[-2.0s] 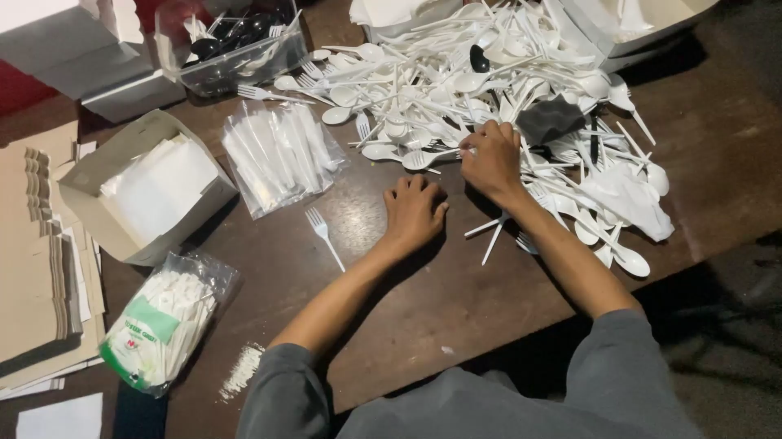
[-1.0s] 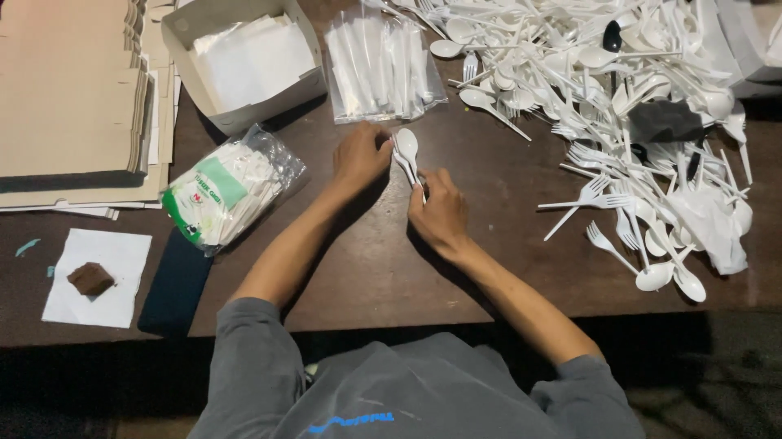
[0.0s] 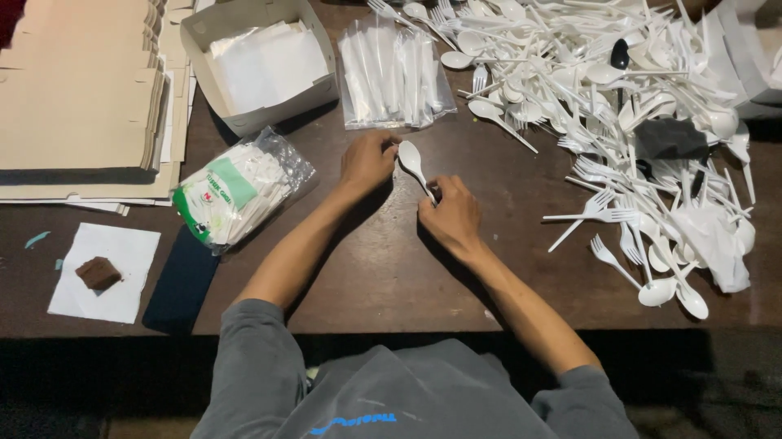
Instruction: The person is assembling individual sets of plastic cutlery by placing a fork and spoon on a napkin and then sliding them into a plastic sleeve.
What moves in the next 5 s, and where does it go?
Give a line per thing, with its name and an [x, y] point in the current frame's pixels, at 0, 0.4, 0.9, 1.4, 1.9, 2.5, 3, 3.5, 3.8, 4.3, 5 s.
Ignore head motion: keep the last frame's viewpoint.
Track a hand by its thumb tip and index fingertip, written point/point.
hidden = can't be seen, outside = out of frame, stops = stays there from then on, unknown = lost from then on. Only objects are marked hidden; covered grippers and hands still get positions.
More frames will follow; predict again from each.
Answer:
white paper napkin: [271, 69] [271, 69] [271, 69] [271, 69] [271, 69] [271, 69] [271, 69] [288, 53] [270, 13] [377, 51] [470, 178]
left hand: [396, 148]/[400, 142] [328, 101]/[333, 90] [267, 117]/[270, 112] [267, 122]/[270, 120] [265, 123]/[269, 119] [265, 120]/[269, 116] [273, 129]/[280, 127] [276, 127]/[283, 124] [272, 120]/[277, 111] [354, 74]/[341, 41] [447, 163]/[438, 164]
right hand: [429, 203]/[429, 188] [409, 143]/[414, 135] [314, 53]/[312, 44] [299, 41]/[303, 36] [319, 37]/[317, 30] [288, 20]/[296, 15] [306, 54]/[284, 15] [305, 20]/[297, 7] [299, 0]/outside [423, 44]/outside [499, 164]/[545, 109]

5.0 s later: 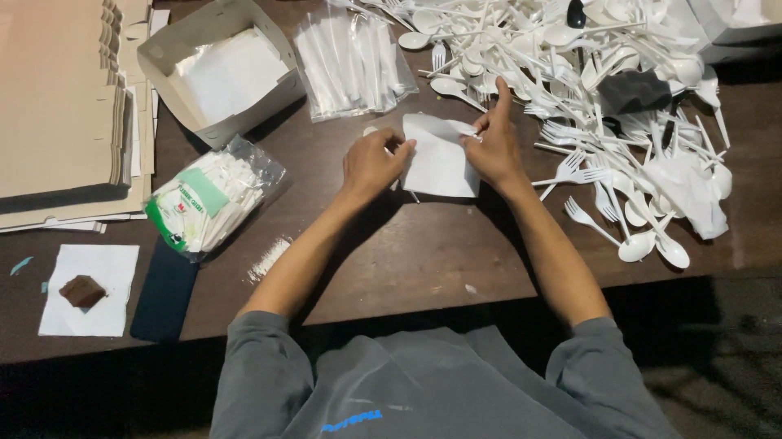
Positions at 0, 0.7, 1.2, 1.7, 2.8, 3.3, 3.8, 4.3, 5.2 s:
white plastic spoon: [386, 155] [384, 152] [397, 143] [415, 143] [430, 167] stops
white paper napkin: [439, 156] [439, 166] [428, 172] stops
clear plastic sleeve: hidden hidden hidden hidden hidden hidden [208, 74] [207, 80] [172, 7]
left hand: [411, 142]/[403, 145] [386, 146]/[366, 127] [393, 123]/[384, 107] [405, 128]/[399, 112] [408, 150]/[402, 142] [294, 79]/[295, 82] [192, 114]/[143, 105] [212, 122]/[173, 107] [172, 98]/[146, 89]
right hand: [464, 138]/[501, 77] [470, 145]/[486, 98] [446, 134]/[454, 114] [427, 163]/[425, 152] [447, 177]/[449, 174] [430, 134]/[434, 135] [253, 69]/[259, 62] [230, 104]/[239, 76] [232, 57]/outside

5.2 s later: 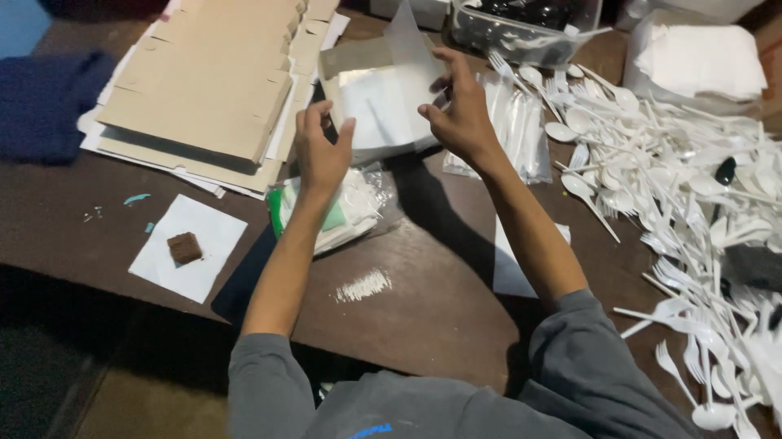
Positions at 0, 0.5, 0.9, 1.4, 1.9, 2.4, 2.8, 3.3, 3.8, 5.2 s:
clear plastic sleeve: [413, 61] [518, 176] [529, 196] [515, 203] [526, 211] stops
paper-wrapped toothpick: hidden hidden hidden hidden hidden hidden [366, 182] [438, 173] [513, 195] [458, 206]
left hand: [349, 120]/[330, 104] [473, 149]/[471, 135] [487, 174]/[481, 167] [476, 162]/[473, 151] [336, 166]/[335, 155] [338, 189]/[340, 186] [339, 187]/[340, 184] [347, 169]/[349, 164] [502, 200]/[503, 194] [523, 224]/[525, 218]
right hand: [423, 108]/[433, 54] [548, 192]/[564, 139] [562, 192]/[571, 165] [551, 195]/[559, 177] [426, 188]/[419, 177] [378, 199]/[380, 192] [366, 188]/[378, 186] [465, 171]/[462, 170] [538, 191]/[533, 195] [545, 273]/[549, 265]

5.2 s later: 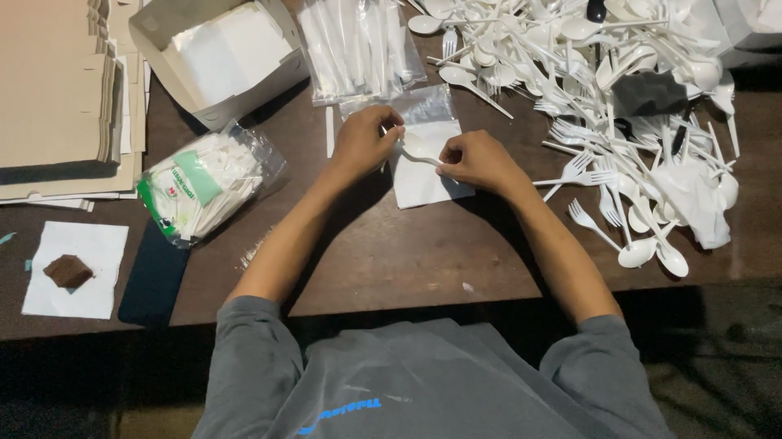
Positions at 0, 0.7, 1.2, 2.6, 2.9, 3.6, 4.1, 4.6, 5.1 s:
white paper napkin: [429, 166] [428, 166] [430, 166] [446, 156] [447, 159] [444, 148] [440, 148] [443, 146] [446, 143]
left hand: [400, 128]/[401, 123] [399, 179]/[400, 171] [409, 206]/[403, 200] [446, 144]/[450, 131] [446, 145]/[446, 133] [435, 160]/[437, 155] [425, 155]/[429, 152] [424, 164]/[427, 159] [427, 165]/[430, 152]
right hand: [440, 171]/[444, 163] [442, 171]/[444, 161] [444, 173]/[444, 161] [456, 163]/[451, 160] [459, 156]/[456, 148] [440, 170]/[439, 164] [444, 169]/[441, 162] stops

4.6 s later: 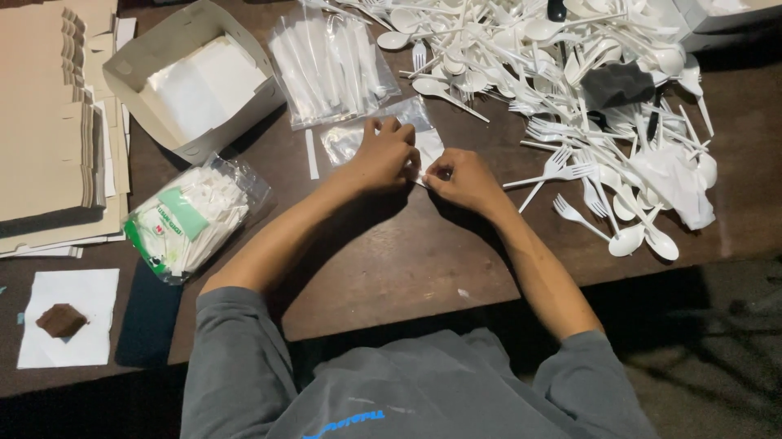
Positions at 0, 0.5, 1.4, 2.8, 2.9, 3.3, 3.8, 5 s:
white paper napkin: [426, 155] [429, 152] [428, 156] [423, 172] [424, 174] [417, 174] [417, 175] [394, 111]
left hand: [410, 175]/[412, 170] [412, 176]/[414, 163] [411, 139]/[422, 128] [409, 171]/[409, 166] [410, 176]/[409, 172] [405, 188]/[404, 185] [410, 187]/[403, 181] [416, 120]/[398, 119]
right hand: [426, 178]/[429, 173] [427, 179]/[431, 172] [429, 178]/[429, 176] [430, 180]/[441, 159] [432, 179]/[438, 165] [431, 177]/[438, 174] [426, 183]/[431, 173] [427, 135]/[426, 128]

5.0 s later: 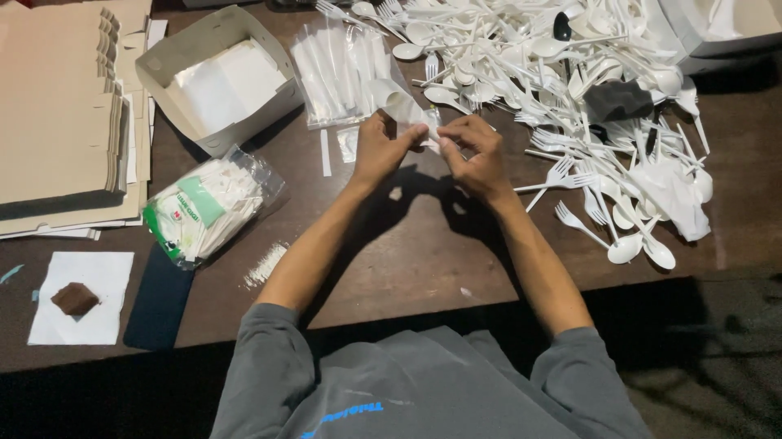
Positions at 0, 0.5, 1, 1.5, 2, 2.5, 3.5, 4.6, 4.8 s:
white paper napkin: [407, 115] [395, 100] [396, 95] [400, 104] [420, 124] [442, 119] [402, 125] [386, 97] [381, 85]
clear plastic sleeve: [373, 137] [373, 137] [373, 137] [373, 137] [373, 137] [373, 137] [367, 138] [332, 101] [315, 74]
left hand: [427, 124]/[410, 122] [413, 118]/[391, 86] [414, 112]/[374, 91] [412, 126]/[370, 78] [420, 141]/[394, 85] [419, 133]/[395, 85] [354, 154]/[339, 139] [360, 120]/[354, 78] [346, 92]/[314, 41]
right hand: [437, 139]/[437, 131] [422, 126]/[418, 113] [422, 126]/[416, 115] [423, 130]/[427, 113] [424, 145]/[425, 102] [442, 140]/[447, 124] [406, 141]/[408, 115] [390, 117]/[390, 102] [382, 110]/[385, 96]

